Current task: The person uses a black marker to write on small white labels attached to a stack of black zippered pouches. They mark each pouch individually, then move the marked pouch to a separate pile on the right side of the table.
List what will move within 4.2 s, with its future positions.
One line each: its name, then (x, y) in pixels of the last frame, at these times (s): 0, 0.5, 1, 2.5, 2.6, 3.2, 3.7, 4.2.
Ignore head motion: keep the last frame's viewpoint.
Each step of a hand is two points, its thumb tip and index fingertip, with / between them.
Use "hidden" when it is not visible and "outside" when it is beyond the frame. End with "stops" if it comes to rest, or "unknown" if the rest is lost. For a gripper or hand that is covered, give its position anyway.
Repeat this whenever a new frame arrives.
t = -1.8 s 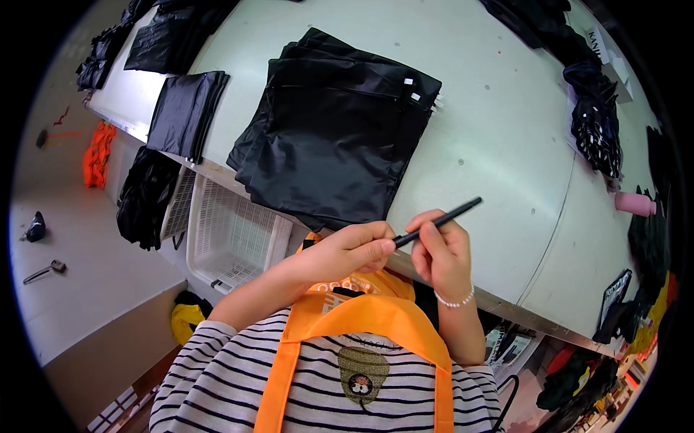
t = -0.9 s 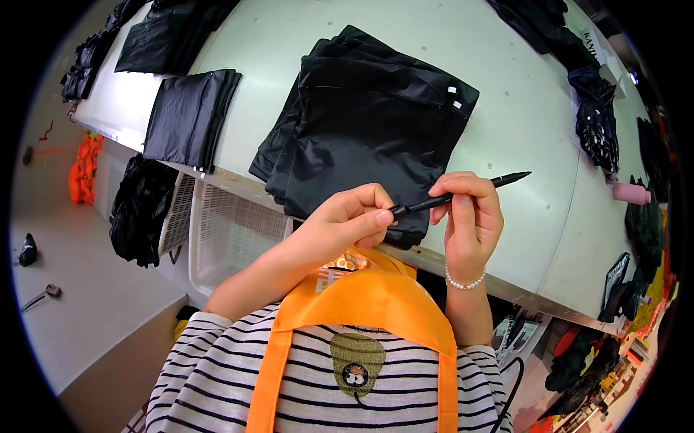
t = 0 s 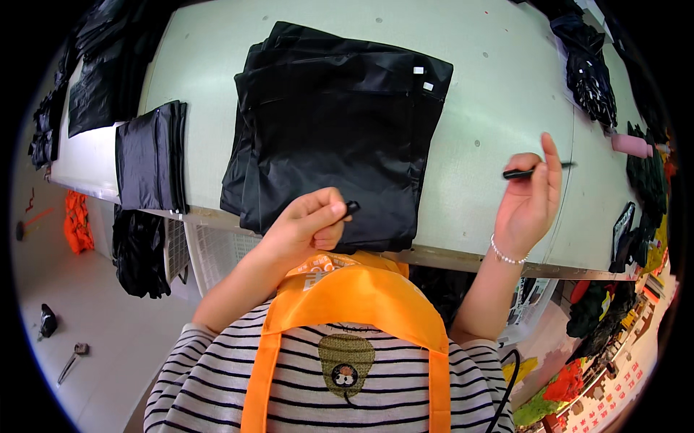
black marker: (537, 170) (464, 172) (441, 174) (567, 183) (531, 173) (458, 192) (451, 199) (500, 149)
black marker cap: (351, 208) (377, 178) (377, 187) (352, 237) (356, 227) (363, 219) (379, 226) hidden
left hand: (339, 202)/(337, 215) (372, 181)/(363, 184) (373, 193)/(362, 193) (349, 240)/(334, 269) (353, 225)/(335, 257) (358, 218)/(348, 251) (376, 228)/(359, 256) (418, 117)/(409, 74)
right hand: (532, 166)/(519, 131) (505, 160)/(455, 165) (469, 158)/(425, 170) (556, 170)/(537, 173) (545, 166)/(516, 163) (450, 191)/(446, 178) (409, 208)/(399, 213) (479, 133)/(481, 136)

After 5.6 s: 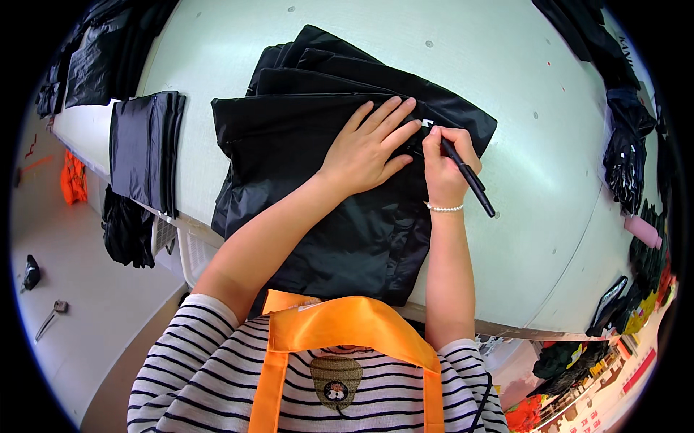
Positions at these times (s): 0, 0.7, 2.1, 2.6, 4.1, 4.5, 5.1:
black marker: (463, 170) (461, 197) (443, 197) (436, 195) (519, 244) (438, 206) (436, 205)
black marker cap: (488, 208) hidden (469, 239) (457, 237) (535, 280) (460, 244) (455, 240)
black zippered pouch: (323, 189) (321, 189) (507, 229) (507, 229) hidden hidden hidden
black zippered pouch: hidden hidden (303, 203) hidden (511, 229) stops
left hand: (407, 158)/(416, 123) (406, 160)/(414, 121) (392, 181)/(405, 150) unknown
right hand: (433, 126)/(438, 134) (447, 147)/(451, 139) (421, 165)/(427, 161) (419, 162)/(424, 159) (512, 213)/(507, 192) (416, 172)/(423, 172) (415, 172)/(420, 172)

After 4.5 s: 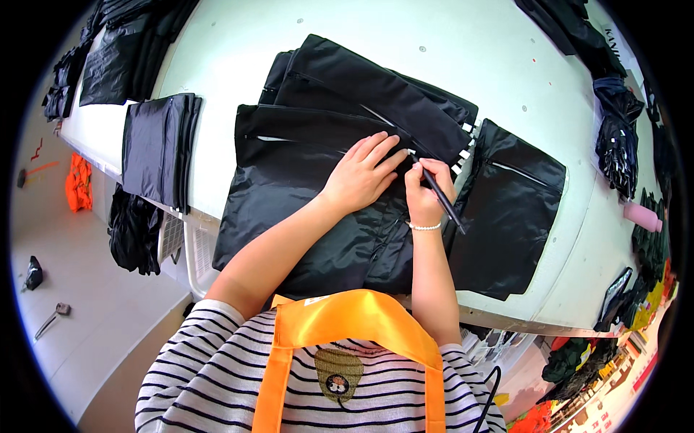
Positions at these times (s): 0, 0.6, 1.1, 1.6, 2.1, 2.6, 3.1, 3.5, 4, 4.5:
black marker: (438, 193) (436, 192) (386, 217) (536, 249) (507, 220) (423, 202) (419, 203) (425, 212) (467, 232) (545, 224)
black marker cap: (461, 227) (456, 224) (359, 242) (508, 258) (527, 257) (453, 230) (442, 229) (448, 246) (491, 231) (523, 219)
black zippered pouch: (310, 199) (310, 199) (311, 198) (480, 216) (507, 215) (507, 215) (507, 215) (507, 215) hidden hidden
black zippered pouch: hidden hidden hidden hidden (304, 201) (295, 217) (296, 214) (296, 216) (413, 215) (511, 234)
right hand: (416, 163)/(422, 161) (415, 162)/(420, 162) (376, 204)/(391, 188) (527, 236)/(537, 237) (497, 188)/(490, 174) (396, 180)/(403, 179) (395, 177)/(400, 178) (400, 185)/(403, 182) (465, 240)/(465, 224) (547, 209)/(551, 210)

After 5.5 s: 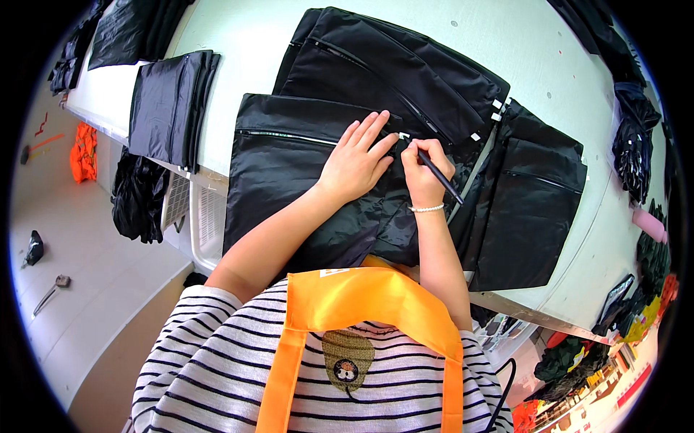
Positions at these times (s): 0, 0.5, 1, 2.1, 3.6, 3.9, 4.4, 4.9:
black marker: (435, 171) (406, 195) (542, 220) (450, 169) (571, 226) (580, 220) (453, 163) (442, 166)
black marker cap: (458, 198) (382, 225) hidden (478, 196) (549, 228) (563, 207) (479, 193) (468, 192)
black zippered pouch: (308, 184) (309, 185) (482, 173) (529, 209) hidden hidden hidden hidden
black zippered pouch: hidden hidden hidden (311, 178) (510, 187) (527, 216) (532, 210) (532, 210)
black zippered pouch: hidden hidden hidden hidden hidden (341, 145) (309, 176) (309, 178)
left hand: (388, 159)/(395, 136) (379, 153)/(384, 126) (418, 123)/(422, 85) (396, 157)/(405, 134) (456, 127)/(462, 87) (435, 140)/(444, 100) (397, 164)/(401, 135) (399, 161)/(401, 135)
right hand: (410, 143)/(415, 146) (404, 163)/(409, 152) (534, 205)/(547, 209) (424, 143)/(429, 145) (564, 219)/(575, 213) (581, 207)/(583, 213) (430, 139)/(432, 134) (418, 139)/(423, 145)

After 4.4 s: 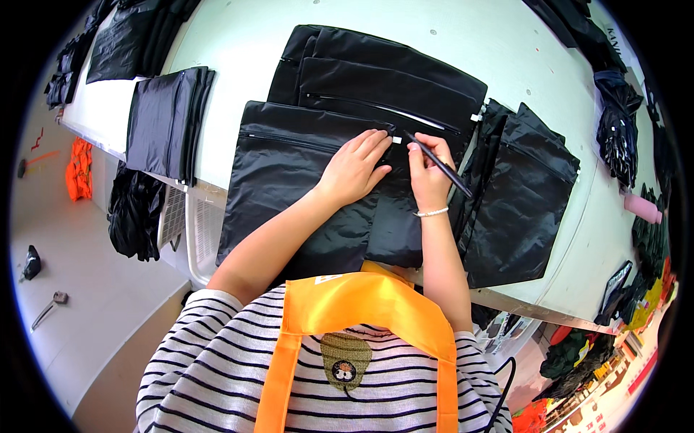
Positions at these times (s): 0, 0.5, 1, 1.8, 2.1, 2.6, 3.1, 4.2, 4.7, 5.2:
black marker: (439, 165) (429, 169) (433, 171) (567, 227) (565, 212) (439, 176) (437, 177) (541, 214) (520, 198) (439, 175)
black marker cap: (466, 191) (455, 191) (461, 196) (542, 226) (518, 218) (465, 202) (460, 200) hidden hidden (463, 199)
black zippered pouch: (303, 186) (303, 188) (303, 188) (512, 196) (523, 207) (523, 207) (523, 207) hidden hidden hidden
black zippered pouch: hidden hidden hidden (368, 154) (340, 174) (309, 190) hidden (469, 196) (515, 202) (515, 202)
black zippered pouch: hidden hidden hidden hidden hidden hidden hidden hidden (322, 171) (309, 186)
left hand: (386, 169)/(388, 142) (387, 167)/(389, 142) (387, 167)/(389, 142) (447, 142)/(455, 105) (408, 165)/(417, 127) (393, 172)/(400, 147) unknown
right hand: (416, 143)/(417, 138) (405, 144)/(410, 149) (408, 146)/(412, 148) (565, 218)/(571, 219) (568, 201)/(568, 200) (416, 153)/(419, 147) (413, 152)/(417, 153) (533, 208)/(539, 208) (513, 164)/(510, 150) (414, 149)/(419, 151)

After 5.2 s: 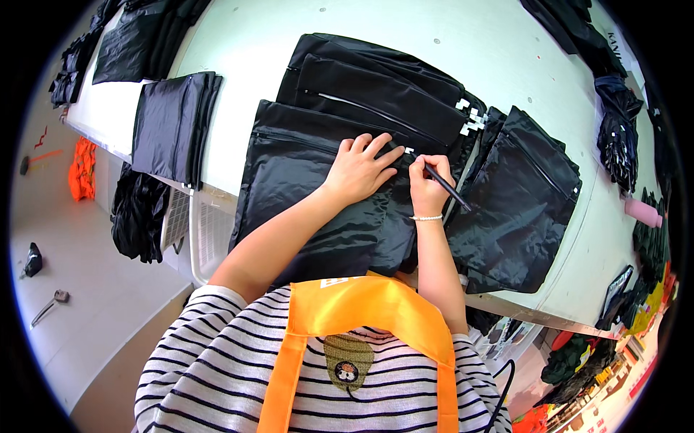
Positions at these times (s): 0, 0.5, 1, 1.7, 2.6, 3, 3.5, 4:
black marker: (441, 182) (434, 182) (377, 193) (547, 217) (433, 176) (433, 178) (383, 196) (570, 228)
black marker cap: (465, 206) (455, 205) (351, 208) hidden (458, 197) (457, 198) (356, 212) (548, 220)
black zippered pouch: (314, 192) (313, 191) (318, 190) (514, 210) (516, 209) (516, 209) (516, 209) hidden
black zippered pouch: hidden hidden hidden (328, 178) (312, 194) (312, 195) (317, 193) (519, 209)
left hand: (393, 170)/(402, 150) (392, 170)/(400, 150) (380, 155)/(384, 133) (403, 162)/(412, 126) (387, 171)/(392, 149) (387, 170)/(393, 150) (384, 157)/(386, 125) (416, 150)/(431, 122)
right hand: (417, 156)/(422, 158) (413, 156)/(416, 159) (376, 189)/(386, 175) (554, 208)/(560, 200) (409, 153)/(414, 159) (410, 155)/(415, 161) (390, 197)/(389, 187) (569, 218)/(575, 224)

